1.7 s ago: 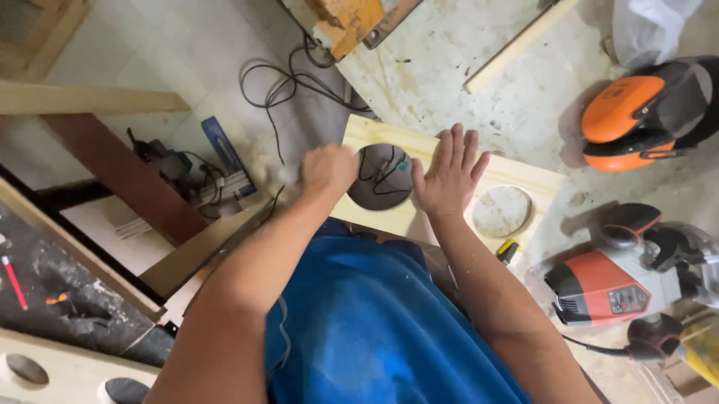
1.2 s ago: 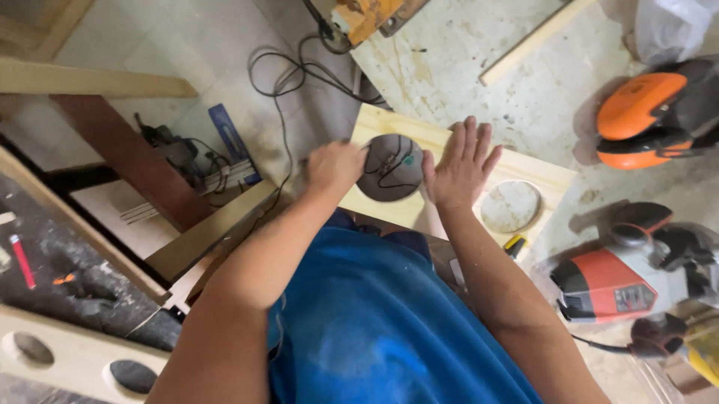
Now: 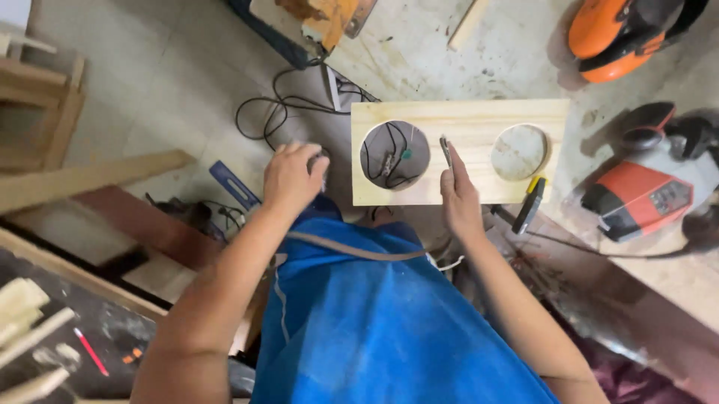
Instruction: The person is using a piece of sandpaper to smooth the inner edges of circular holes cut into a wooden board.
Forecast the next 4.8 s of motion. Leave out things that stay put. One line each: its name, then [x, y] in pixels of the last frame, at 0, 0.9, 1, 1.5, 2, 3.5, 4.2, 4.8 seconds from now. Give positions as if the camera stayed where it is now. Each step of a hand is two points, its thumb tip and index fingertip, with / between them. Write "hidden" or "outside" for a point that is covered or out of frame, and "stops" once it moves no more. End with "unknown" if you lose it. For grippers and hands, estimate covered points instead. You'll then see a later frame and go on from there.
long sandpaper strip: [376, 255] [324, 218] [325, 211] [315, 201] [314, 208] [309, 228] [312, 228] [323, 218]
left hand: [326, 158]/[320, 149] [426, 121]/[442, 97] stops
right hand: [448, 165]/[449, 141] [346, 174]/[369, 147] [348, 168]/[370, 139] [352, 163]/[373, 133] [353, 172]/[370, 136] [359, 199]/[361, 156] [372, 198]/[365, 163] [355, 171]/[364, 139]

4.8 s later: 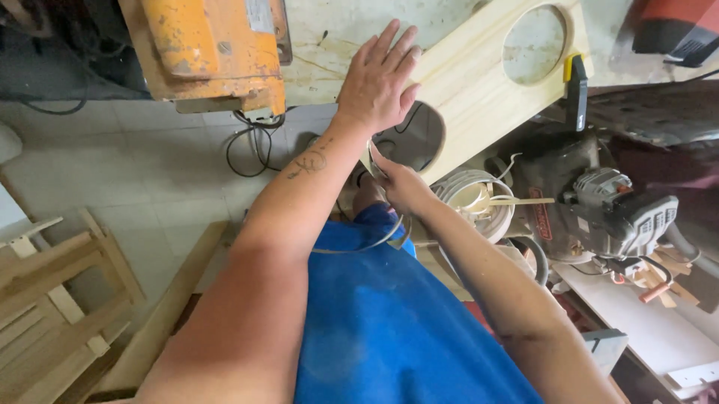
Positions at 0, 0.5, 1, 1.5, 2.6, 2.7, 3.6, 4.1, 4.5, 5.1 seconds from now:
long sandpaper strip: [380, 241] [392, 258] [388, 260] [404, 262] [388, 260] [393, 260] [403, 263] [388, 266] [385, 261] [373, 256]
right hand: [378, 179]/[365, 142] [431, 206]/[391, 173] [397, 188]/[369, 152] [414, 195]/[374, 165] [389, 182]/[366, 150] [396, 193]/[372, 155] [426, 198]/[398, 170] [407, 202]/[380, 163] [391, 186]/[371, 154] [376, 192]/[374, 157]

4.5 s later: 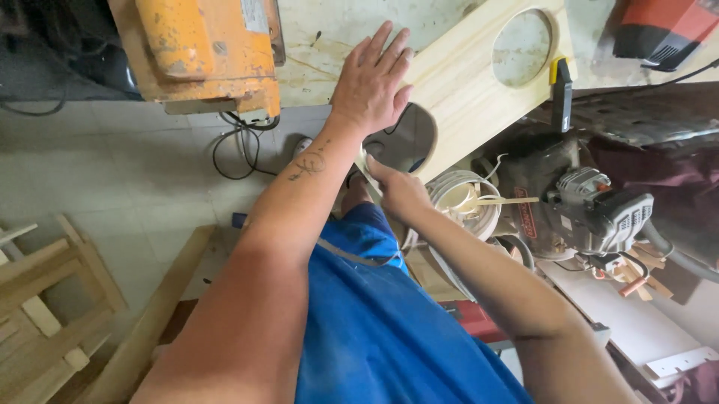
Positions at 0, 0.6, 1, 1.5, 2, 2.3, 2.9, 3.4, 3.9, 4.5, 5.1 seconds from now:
long sandpaper strip: [380, 263] [368, 258] [366, 255] [367, 230] [385, 258] [381, 246] [380, 265] [377, 252] [378, 232] [365, 247] [377, 248]
right hand: [385, 188]/[364, 156] [371, 194]/[368, 160] [384, 188]/[367, 158] [373, 172]/[358, 137] [421, 209]/[386, 174] [389, 187]/[363, 160] [404, 199]/[370, 166] [404, 202]/[381, 169] [375, 176]/[355, 153] [389, 203]/[367, 162] [395, 198]/[368, 164]

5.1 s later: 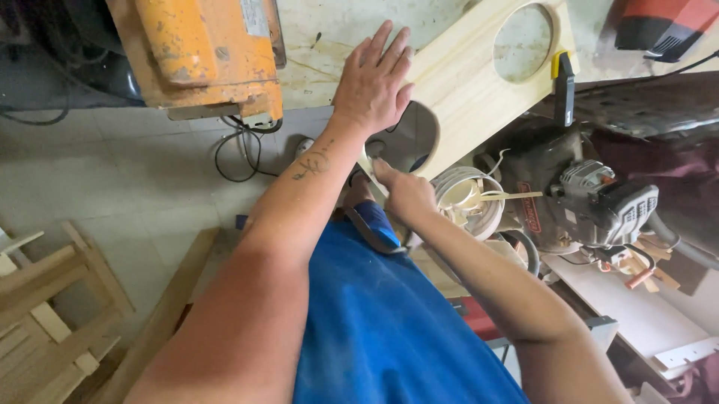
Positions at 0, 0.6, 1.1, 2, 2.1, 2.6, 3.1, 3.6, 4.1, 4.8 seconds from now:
long sandpaper strip: [384, 247] [400, 241] [393, 251] [381, 241] [391, 254] [391, 256] [379, 244] [393, 252] [409, 239] [365, 225]
right hand: [401, 197]/[372, 164] [418, 195]/[391, 175] [403, 197]/[369, 165] [388, 188]/[365, 156] [408, 207]/[381, 171] [402, 209]/[376, 167] [383, 185]/[361, 154] [407, 199]/[376, 167] [428, 190]/[403, 169] [377, 172]/[347, 144]

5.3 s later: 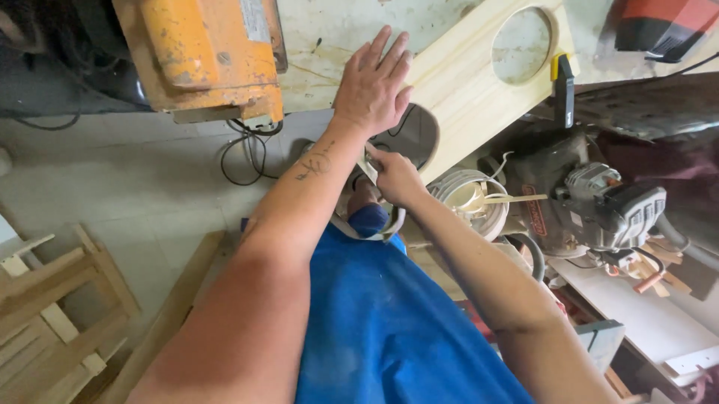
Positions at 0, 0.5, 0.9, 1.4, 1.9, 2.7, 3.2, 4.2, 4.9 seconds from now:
long sandpaper strip: [380, 236] [385, 243] [443, 217] [299, 197] [302, 187] [334, 216] [446, 203] [438, 234] [420, 254]
left hand: [411, 86]/[410, 54] [411, 88]/[410, 56] [408, 89]/[407, 71] [315, 192]/[329, 205] [293, 194]/[306, 191] [398, 192]/[382, 170] [425, 167]/[418, 165] [429, 186]/[418, 188] [421, 188]/[401, 164]
right hand: [390, 178]/[355, 148] [399, 185]/[363, 157] [447, 232]/[451, 194] [375, 200]/[401, 168] [325, 205]/[315, 176] [462, 50]/[467, 1] [473, 47]/outside [475, 53]/[478, 1] [467, 51]/outside

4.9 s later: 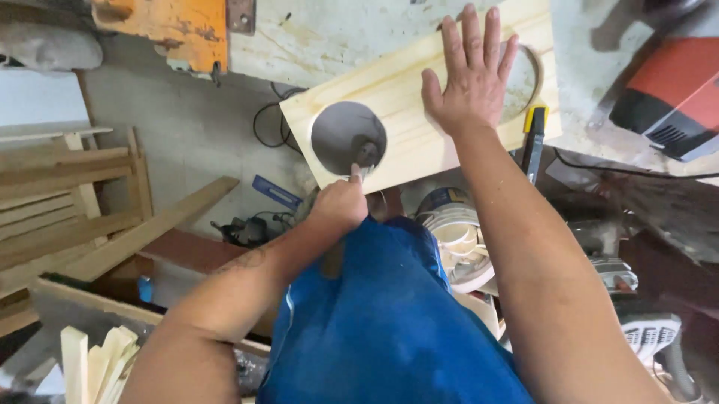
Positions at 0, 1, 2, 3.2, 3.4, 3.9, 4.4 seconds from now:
long sandpaper strip: [333, 256] [382, 248] [424, 223] [395, 255] [431, 196] [394, 256] [432, 201]
left hand: [358, 194]/[354, 165] [384, 184]/[373, 148] [398, 147]/[375, 138] [380, 188]/[364, 163] [393, 129]/[386, 127] [383, 181]/[373, 161] [396, 134]/[385, 131]

